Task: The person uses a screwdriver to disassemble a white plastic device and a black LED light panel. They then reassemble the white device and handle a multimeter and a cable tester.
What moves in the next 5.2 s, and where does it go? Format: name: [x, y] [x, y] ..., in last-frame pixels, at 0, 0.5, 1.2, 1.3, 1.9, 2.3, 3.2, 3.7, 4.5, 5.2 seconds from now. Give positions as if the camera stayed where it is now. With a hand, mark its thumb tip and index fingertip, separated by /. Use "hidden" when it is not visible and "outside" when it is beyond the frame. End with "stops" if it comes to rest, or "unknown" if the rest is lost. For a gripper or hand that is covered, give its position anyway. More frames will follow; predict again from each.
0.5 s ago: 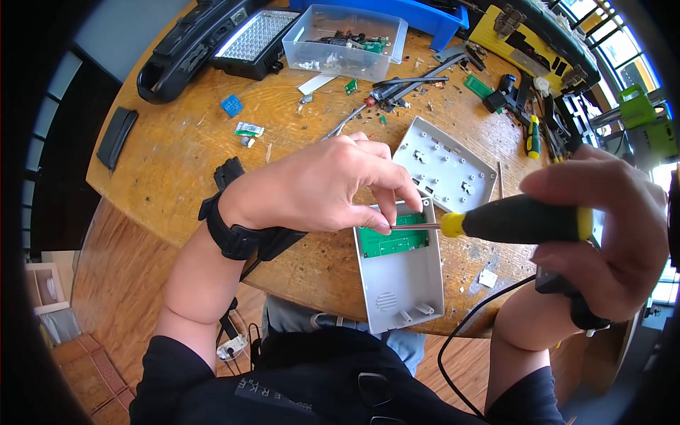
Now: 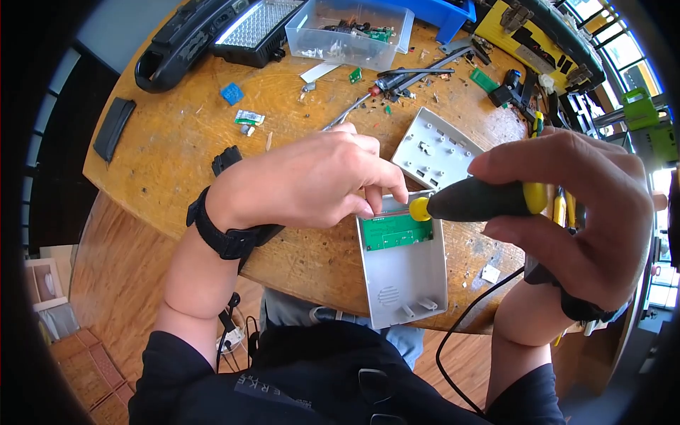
black and yellow screwdriver: [465, 201] [451, 205] [418, 213] [415, 214] [418, 226] [414, 210] [429, 221] [409, 241] [420, 223] [429, 212]
left hand: [369, 213]/[390, 200] [365, 211]/[385, 195] [379, 184]/[375, 160] [375, 187]/[370, 167] [384, 201]/[379, 181] [395, 200]/[396, 186] [392, 201]/[386, 191] stops
right hand: [506, 229]/[499, 162] [477, 239]/[477, 171] [476, 239]/[439, 175] [475, 231]/[423, 172] [423, 276]/[440, 191] [436, 258]/[415, 166] [464, 254]/[449, 170] [412, 300]/[417, 215] [403, 265]/[444, 173] [424, 253]/[447, 184]

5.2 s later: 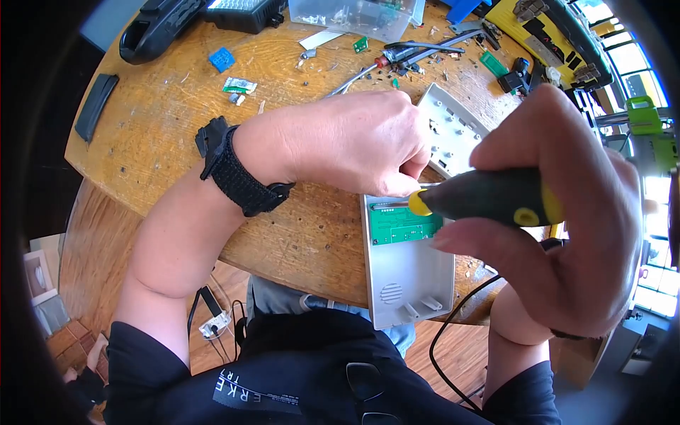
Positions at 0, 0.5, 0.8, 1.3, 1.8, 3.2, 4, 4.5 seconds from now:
black and yellow screwdriver: [467, 198] [471, 193] [468, 195] [469, 199] [470, 208] [457, 217] [463, 214] [467, 217]
right hand: [455, 245]/[495, 165] [458, 248]/[497, 152] [456, 257]/[498, 165] [443, 266]/[490, 158] [444, 271]/[493, 135] [478, 272]/[488, 182] [468, 305]/[487, 176] [497, 261]/[505, 154]

